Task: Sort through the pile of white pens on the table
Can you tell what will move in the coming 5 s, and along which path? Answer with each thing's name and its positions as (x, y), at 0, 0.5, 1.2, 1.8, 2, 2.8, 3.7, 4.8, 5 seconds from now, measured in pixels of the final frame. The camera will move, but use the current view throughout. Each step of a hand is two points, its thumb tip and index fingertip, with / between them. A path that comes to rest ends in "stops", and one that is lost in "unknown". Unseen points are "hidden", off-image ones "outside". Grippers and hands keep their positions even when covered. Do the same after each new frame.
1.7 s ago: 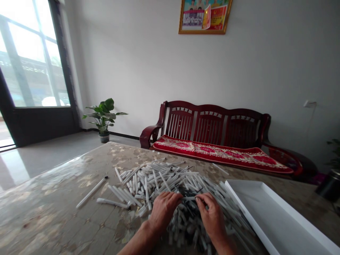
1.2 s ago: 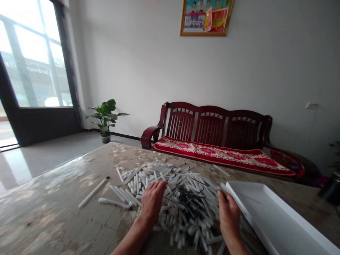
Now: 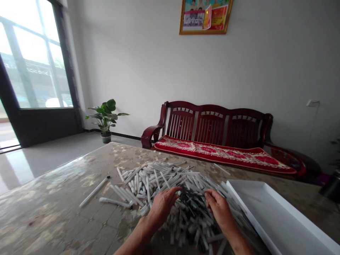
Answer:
white pen with cap: (115, 202) (115, 202) (115, 202) (111, 201) (110, 201) hidden (103, 214) stops
pile of white pens: (174, 195) (174, 195) (174, 195) (171, 192) (170, 192) stops
left hand: (178, 195)/(183, 189) (173, 184)/(174, 193) (134, 176)/(128, 170) (134, 177)/(131, 172) (155, 181)/(156, 172) (125, 181)/(139, 172) (162, 182)/(164, 181) (163, 194)/(161, 178) (162, 199)/(163, 183)
right hand: (204, 192)/(202, 196) (191, 203)/(187, 199) (193, 204)/(190, 201) (192, 206)/(188, 204) (193, 206)/(189, 204) (194, 205)/(188, 204) (193, 204)/(188, 200) (190, 205)/(186, 211) (190, 205)/(187, 211)

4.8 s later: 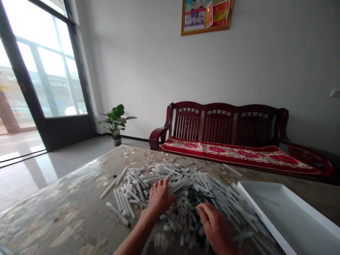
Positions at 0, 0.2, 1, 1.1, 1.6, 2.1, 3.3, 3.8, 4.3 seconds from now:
left hand: (172, 195)/(169, 179) (171, 200)/(172, 184) (147, 179)/(146, 178) (143, 181)/(142, 179) (153, 192)/(160, 187) (162, 193)/(168, 191) (172, 196)/(175, 195) (193, 205)/(195, 208) (194, 204)/(194, 206)
right hand: (199, 207)/(196, 213) (200, 207)/(197, 213) (199, 208)/(196, 212) (199, 208)/(196, 213) (199, 208)/(196, 212) (201, 207)/(197, 211) (200, 206)/(196, 210) (204, 202)/(204, 214) (202, 203)/(199, 201)

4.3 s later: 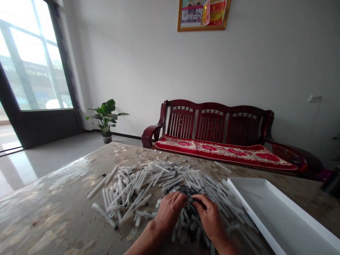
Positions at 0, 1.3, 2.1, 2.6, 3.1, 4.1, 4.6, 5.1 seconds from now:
white pen: (190, 199) (191, 199) (171, 191) (178, 195) (178, 193) (184, 194) (196, 191) hidden
left hand: (186, 201)/(186, 203) (186, 201)/(187, 203) (172, 180)/(171, 177) (175, 186)/(172, 186) (172, 184)/(168, 183) (181, 190)/(175, 191) (177, 186)/(175, 188) (178, 193)/(178, 186)
right hand: (194, 199)/(191, 198) (196, 200)/(193, 197) (197, 197)/(193, 193) (186, 202)/(185, 216) (188, 201)/(184, 204) (197, 196)/(194, 195) (214, 192)/(211, 191) (220, 191)/(216, 189)

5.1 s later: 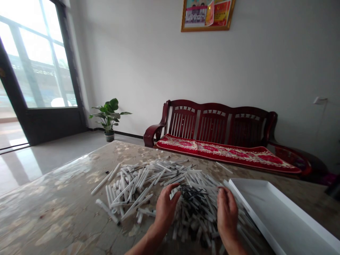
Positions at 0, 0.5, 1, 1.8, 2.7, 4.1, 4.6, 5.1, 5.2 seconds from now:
white pen: hidden hidden hidden hidden (182, 204) (190, 198) stops
left hand: (179, 192)/(179, 185) (179, 192)/(182, 192) (139, 176)/(140, 171) (145, 201)/(150, 199) (178, 203)/(182, 204) (179, 199)/(179, 202) stops
right hand: (222, 191)/(217, 189) (201, 195)/(200, 184) (203, 197)/(201, 189) (202, 197)/(198, 192) (187, 203)/(186, 209) (201, 193)/(200, 204) (200, 193)/(199, 203) (199, 194)/(198, 200) (199, 194)/(197, 192)

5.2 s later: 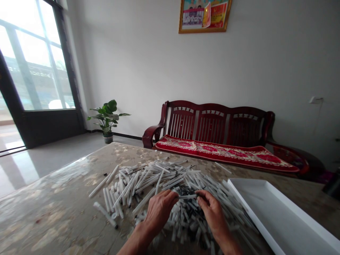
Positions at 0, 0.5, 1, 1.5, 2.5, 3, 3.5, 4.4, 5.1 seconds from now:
left hand: (176, 198)/(177, 200) (175, 199)/(176, 204) (175, 199)/(177, 206) (173, 196)/(174, 205) (168, 184)/(171, 188) (177, 197)/(179, 199) (137, 179)/(140, 175) (129, 198)/(136, 199) (190, 208)/(189, 208)
right hand: (197, 195)/(195, 193) (197, 194)/(195, 195) (199, 193)/(195, 196) (198, 195)/(195, 191) (222, 190)/(218, 190) (206, 195)/(203, 195) (201, 199)/(199, 195) (201, 199)/(197, 196) (193, 200)/(193, 213)

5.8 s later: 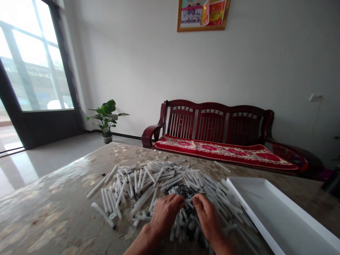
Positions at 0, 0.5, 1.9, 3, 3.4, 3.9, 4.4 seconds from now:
left hand: (183, 202)/(182, 204) (184, 202)/(183, 203) (182, 206)/(184, 204) (170, 193)/(175, 190) (150, 181)/(155, 176) (126, 183)/(129, 182) (149, 185)/(153, 174)
right hand: (193, 198)/(191, 204) (194, 196)/(193, 205) (191, 198)/(191, 202) (220, 188)/(218, 189) (212, 192)/(210, 188) (208, 194)/(206, 190) (204, 197)/(199, 195)

